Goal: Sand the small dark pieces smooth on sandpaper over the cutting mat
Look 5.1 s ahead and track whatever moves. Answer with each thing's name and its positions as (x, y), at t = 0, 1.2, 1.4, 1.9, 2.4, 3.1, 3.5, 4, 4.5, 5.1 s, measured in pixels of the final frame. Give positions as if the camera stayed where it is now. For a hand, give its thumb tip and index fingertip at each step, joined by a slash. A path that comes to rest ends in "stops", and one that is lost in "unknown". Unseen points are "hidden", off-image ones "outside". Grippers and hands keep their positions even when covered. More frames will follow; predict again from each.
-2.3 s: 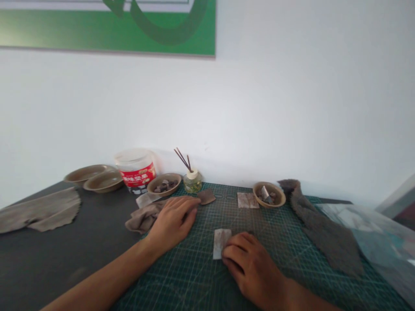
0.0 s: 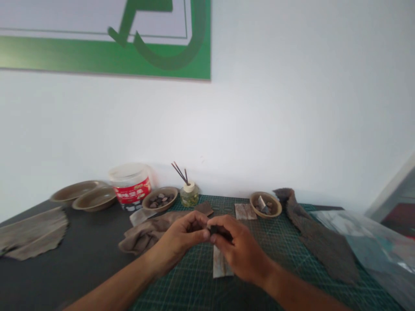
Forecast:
small dark rounded piece: (217, 230) hidden hidden hidden hidden (220, 243) (218, 243) (216, 249) (228, 239) (221, 255)
small dark rounded piece: hidden hidden hidden hidden (196, 226) (216, 244) (215, 245) hidden hidden hidden
left hand: (210, 234)/(210, 228) (177, 204)/(181, 197) (159, 193)/(165, 187) (160, 201)/(159, 197) (197, 226)/(193, 232) (215, 238)/(217, 246) (214, 244)/(218, 249) (218, 246)/(215, 257) (216, 260)/(222, 249) (212, 278)/(218, 256)
right hand: (212, 238)/(206, 226) (205, 260)/(200, 236) (203, 268)/(197, 248) (204, 273)/(196, 256) (212, 252)/(208, 228) (218, 252)/(219, 242) (217, 255)/(220, 243) (214, 264)/(214, 247) (230, 249)/(224, 232) (223, 264)/(221, 264)

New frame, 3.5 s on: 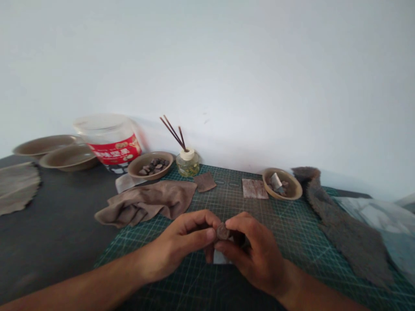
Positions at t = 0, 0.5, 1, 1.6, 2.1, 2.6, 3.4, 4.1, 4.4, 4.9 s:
small dark rounded piece: (223, 232) (220, 240) (237, 230) (224, 239) (226, 234) (228, 231) (231, 226) (232, 233) (240, 215) (224, 242)
left hand: (217, 234)/(221, 238) (222, 238)/(217, 248) (218, 247)/(226, 233) (211, 263)/(220, 239) (210, 263)/(218, 240) (210, 262)/(217, 243) (210, 262)/(218, 242) (211, 262)/(221, 238) (211, 262)/(221, 239) (210, 262)/(218, 242)
right hand: (220, 247)/(225, 232) (216, 259)/(217, 239) (239, 242)/(234, 221) (226, 251)/(223, 249) (227, 253)/(227, 257) (226, 253)/(227, 259) (231, 243)/(231, 250) (236, 230)/(233, 230) (244, 220)/(233, 213) (238, 250)/(227, 251)

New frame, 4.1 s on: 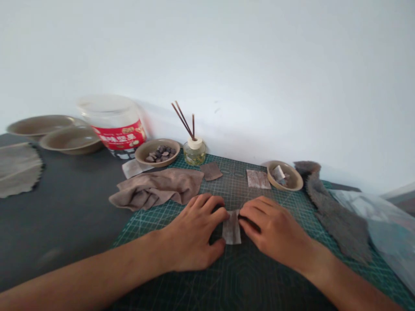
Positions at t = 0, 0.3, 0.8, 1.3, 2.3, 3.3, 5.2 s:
pale sandpaper square: (231, 227) (231, 227) (231, 227) (231, 227) (231, 227) (223, 194) (222, 194)
mottled gray sandpaper square: (258, 180) (258, 180) (258, 180) (258, 180) (258, 180) (256, 187) (266, 257)
small dark rounded piece: (240, 216) (251, 201) (233, 224) (233, 228) (233, 221) hidden (280, 242)
left hand: (221, 240)/(229, 220) (221, 240)/(229, 221) (220, 240)/(226, 223) (219, 241)/(227, 226) (220, 241)/(228, 222) (238, 236)/(255, 225) unknown
right hand: (244, 213)/(241, 213) (255, 205)/(244, 198) (245, 231)/(236, 231) (235, 234)/(234, 236) (235, 234)/(236, 240) (260, 189)/(256, 185) (287, 245)/(278, 241)

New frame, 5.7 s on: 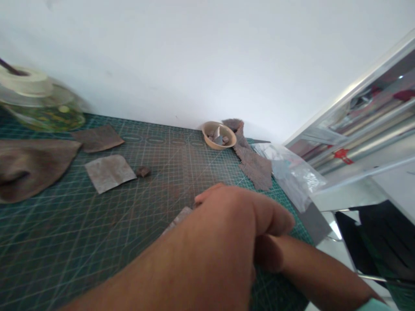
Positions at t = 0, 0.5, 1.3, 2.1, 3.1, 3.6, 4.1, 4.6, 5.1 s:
mottled gray sandpaper square: (179, 221) (187, 235) (189, 226) (195, 227) (195, 227) (181, 239) (171, 242) stops
small dark rounded piece: (199, 204) (201, 201) (220, 200) (218, 192) (189, 244) (184, 235) (181, 230) (181, 240) (183, 218)

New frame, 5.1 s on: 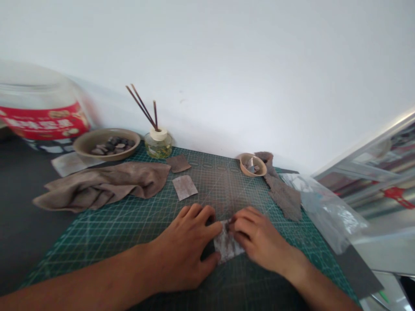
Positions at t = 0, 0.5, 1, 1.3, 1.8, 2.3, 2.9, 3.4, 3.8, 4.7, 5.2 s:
small dark rounded piece: (230, 227) (234, 233) (227, 250) (231, 245) (238, 236) (232, 229) (253, 225) (231, 233) (229, 229) (237, 232) (232, 243)
right hand: (233, 243)/(234, 250) (238, 240)/(237, 246) (235, 245)/(234, 250) (231, 245)/(231, 252) (235, 242)/(236, 249) (235, 243)/(235, 248) (259, 231)/(254, 223) (235, 243)/(232, 245) (231, 242)/(228, 244) (237, 247)/(239, 252) (239, 247)/(239, 253)

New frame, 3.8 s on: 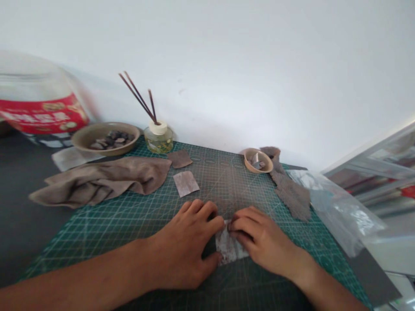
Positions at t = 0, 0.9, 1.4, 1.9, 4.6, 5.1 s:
small dark rounded piece: (231, 229) (240, 233) (235, 244) (268, 262) outside outside
left hand: (217, 256)/(220, 238) (218, 258)/(220, 237) (217, 259)/(219, 238) (219, 257)/(231, 231) outside (236, 291)/(233, 251)
right hand: (234, 242)/(231, 245) (240, 248)/(243, 254) (242, 248)/(242, 255) (249, 245)/(246, 247) unknown

